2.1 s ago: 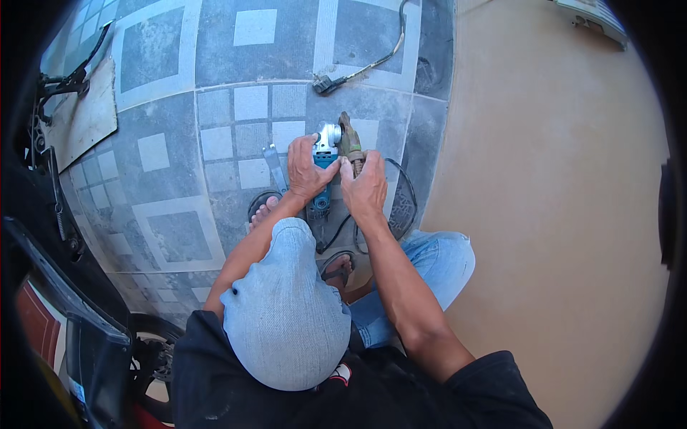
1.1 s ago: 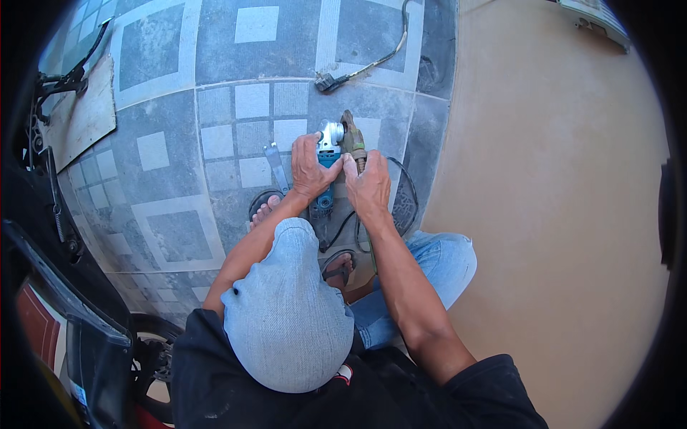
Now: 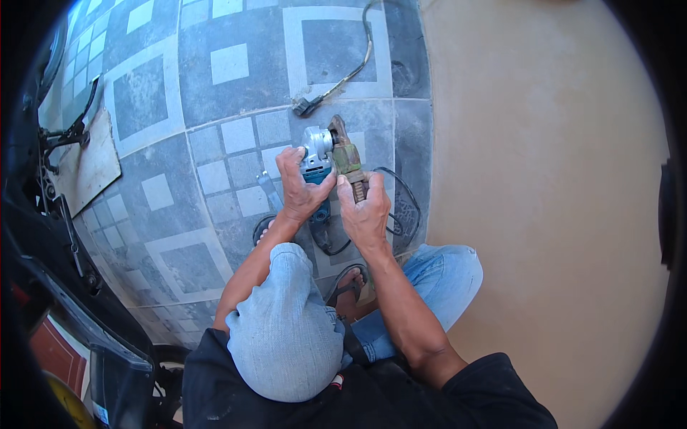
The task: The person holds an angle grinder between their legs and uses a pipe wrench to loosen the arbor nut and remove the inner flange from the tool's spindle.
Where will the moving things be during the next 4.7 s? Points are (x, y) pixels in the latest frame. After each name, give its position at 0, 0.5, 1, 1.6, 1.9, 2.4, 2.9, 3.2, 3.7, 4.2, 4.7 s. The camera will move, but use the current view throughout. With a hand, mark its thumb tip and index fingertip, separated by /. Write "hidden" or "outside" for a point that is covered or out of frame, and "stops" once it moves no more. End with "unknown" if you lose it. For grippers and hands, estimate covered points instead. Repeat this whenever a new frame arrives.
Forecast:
teal angle grinder: (317, 177) (315, 178) (308, 205) (302, 239) (303, 248) (311, 251) (318, 245) (319, 246) (313, 249) stops
rusty green pipe wrench: (349, 166) (351, 173) (334, 189) (337, 203) (342, 216) (349, 219) (354, 215) (355, 216) (348, 220) stops
left hand: (331, 174)/(304, 151) (329, 173)/(298, 145) (318, 178)/(285, 157) (312, 187)/(276, 154) (316, 195)/(284, 156) (326, 200)/(295, 159) (328, 203)/(305, 170) (335, 212)/(305, 172) (331, 218)/(302, 174) (323, 213)/(302, 177) (324, 214)/(300, 176)
right hand: (343, 183)/(359, 180) (340, 188)/(359, 181) (324, 197)/(342, 187) (320, 229)/(357, 193) (323, 242)/(374, 191) (327, 248)/(379, 197) (335, 243)/(375, 202) (335, 246)/(373, 206) stops

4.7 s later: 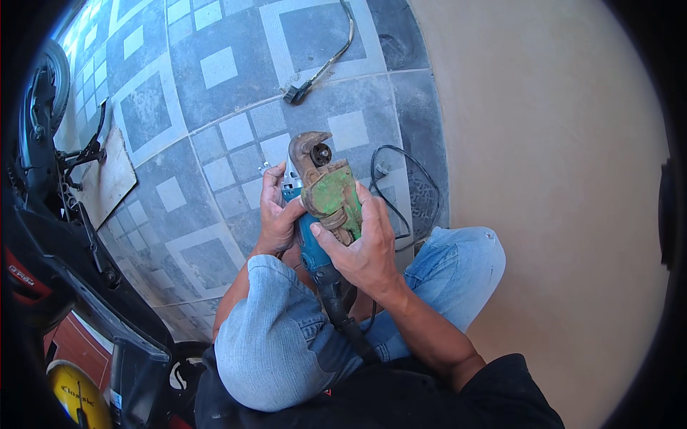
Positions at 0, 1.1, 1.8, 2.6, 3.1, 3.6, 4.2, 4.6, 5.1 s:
teal angle grinder: (307, 231) hidden (321, 214) (326, 217) (329, 218) (329, 217) (333, 213) stops
rusty green pipe wrench: (335, 197) (340, 189) (359, 178) (356, 181) (359, 180) (355, 181) (356, 179) (349, 173) (347, 174)
right hand: (319, 229)/(360, 181) (330, 217)/(367, 169) (348, 199)/(365, 169) (345, 199)/(362, 171) (352, 197)/(363, 171) (349, 199)/(362, 172) (348, 197)/(362, 172) (347, 188)/(356, 168) (343, 191)/(354, 172)

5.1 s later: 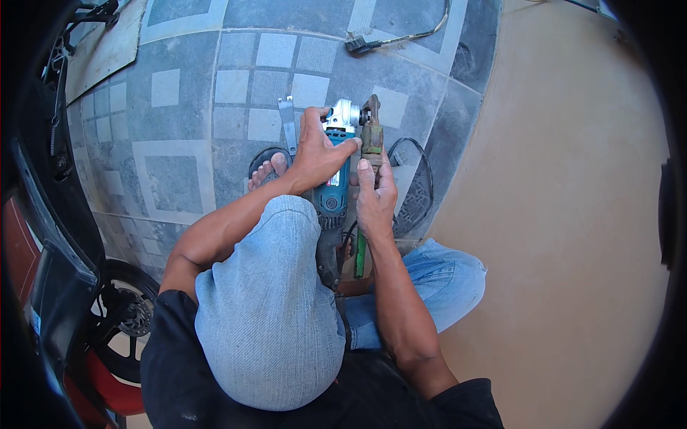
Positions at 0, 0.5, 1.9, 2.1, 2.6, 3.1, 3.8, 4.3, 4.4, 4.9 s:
teal angle grinder: (337, 175) (336, 174) (317, 191) (319, 189) (316, 195) (318, 185) (401, 146) (397, 358) (384, 375) (341, 336)
rusty green pipe wrench: (371, 148) (372, 148) (365, 166) (365, 166) (363, 173) (368, 160) (509, 126) (568, 307) (548, 347) (455, 326)
left hand: (356, 141)/(324, 110) (355, 140)/(321, 108) (343, 139)/(332, 109) (342, 141)/(337, 108) (331, 145)/(331, 109) (329, 116)/(340, 105) (444, 54)/(456, 30) (532, 362)/(551, 155) (462, 421)/(501, 207) (358, 330)/(379, 213)
right hand: (363, 162)/(376, 149) (361, 165)/(374, 148) (343, 187)/(393, 158) (341, 191)/(396, 159) (339, 201)/(395, 157) (345, 192)/(407, 150) (471, 176)/(548, 115) (505, 340)/(621, 259) (490, 366)/(611, 304) (432, 331)/(509, 308)

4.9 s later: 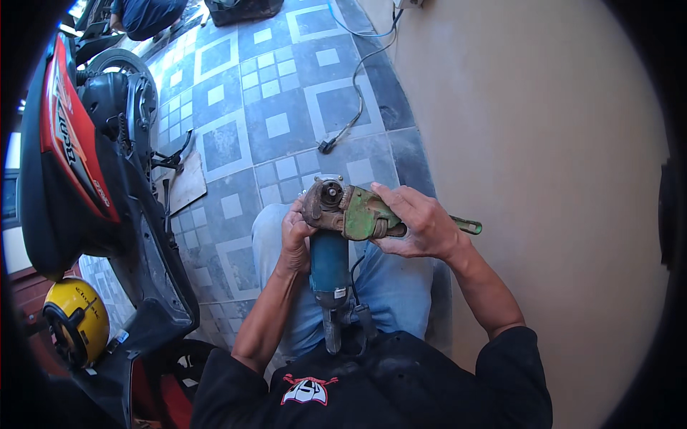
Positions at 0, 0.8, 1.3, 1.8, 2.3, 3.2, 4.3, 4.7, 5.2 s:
teal angle grinder: (328, 257) (330, 231) (336, 239) (341, 229) (338, 230) (344, 234) (343, 241) stops
rusty green pipe wrench: (372, 216) (372, 192) (375, 202) (380, 196) (373, 192) (382, 201) (377, 210) stops
left hand: (314, 223)/(320, 191) (323, 201)/(318, 165) (333, 206)/(327, 176) (339, 192)/(339, 170) (334, 193)/(335, 170) (342, 197)/(340, 169) (333, 203)/(337, 177) stops
right hand: (381, 238)/(377, 183) (379, 214)/(374, 161) (385, 226)/(397, 201) (384, 221)/(392, 204) (381, 220)/(387, 202) (388, 224)/(397, 208) (380, 238)/(389, 219) (381, 238)/(388, 221) (386, 236)/(393, 219)

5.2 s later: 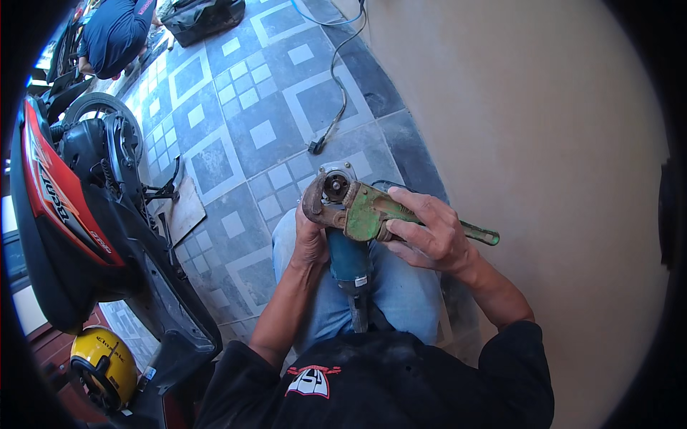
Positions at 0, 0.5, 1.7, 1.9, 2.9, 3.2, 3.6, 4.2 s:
teal angle grinder: (348, 252) (349, 256) (346, 260) (346, 260) (347, 267) (345, 270) stops
left hand: (326, 212)/(332, 183) (329, 216)/(329, 184) (329, 225)/(329, 189) (332, 226)/(328, 189) (323, 235)/(334, 193) (320, 239)/(331, 194) (322, 244)/(336, 198) (327, 246)/(338, 198)
right hand: (392, 240)/(395, 223) (396, 241)/(399, 224) (411, 222)/(411, 214) (403, 237)/(403, 229) (415, 223)/(418, 221) (415, 225)/(419, 226) (418, 216)/(419, 209) (414, 197)/(385, 190)

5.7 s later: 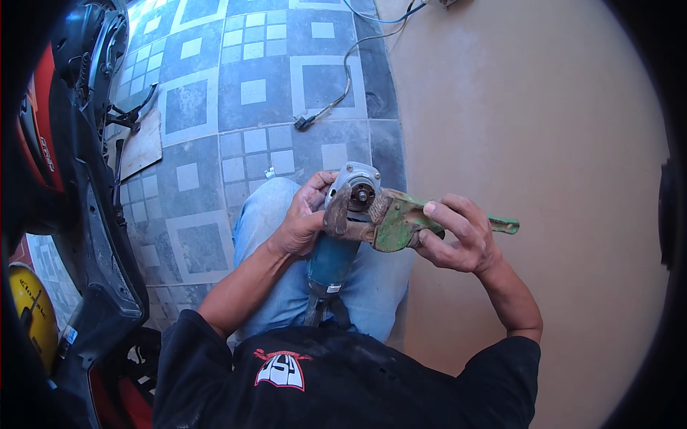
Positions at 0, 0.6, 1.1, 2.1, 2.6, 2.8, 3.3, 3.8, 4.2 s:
teal angle grinder: (335, 254) (334, 249) (333, 250) (333, 252) (333, 254) (332, 253) (332, 254) (334, 238) (340, 195)
rusty green pipe wrench: (404, 220) (381, 230) (379, 225) (386, 220) (386, 221) (386, 220) (387, 220) (389, 207) (396, 163)
right hand: (416, 233)/(424, 234) (380, 255)/(396, 243) (377, 252)/(393, 240) (392, 239)/(400, 233) (395, 238)/(402, 233) (393, 236)/(403, 232) (393, 237)/(405, 230) (390, 233)/(405, 217) (393, 192)/(411, 172)

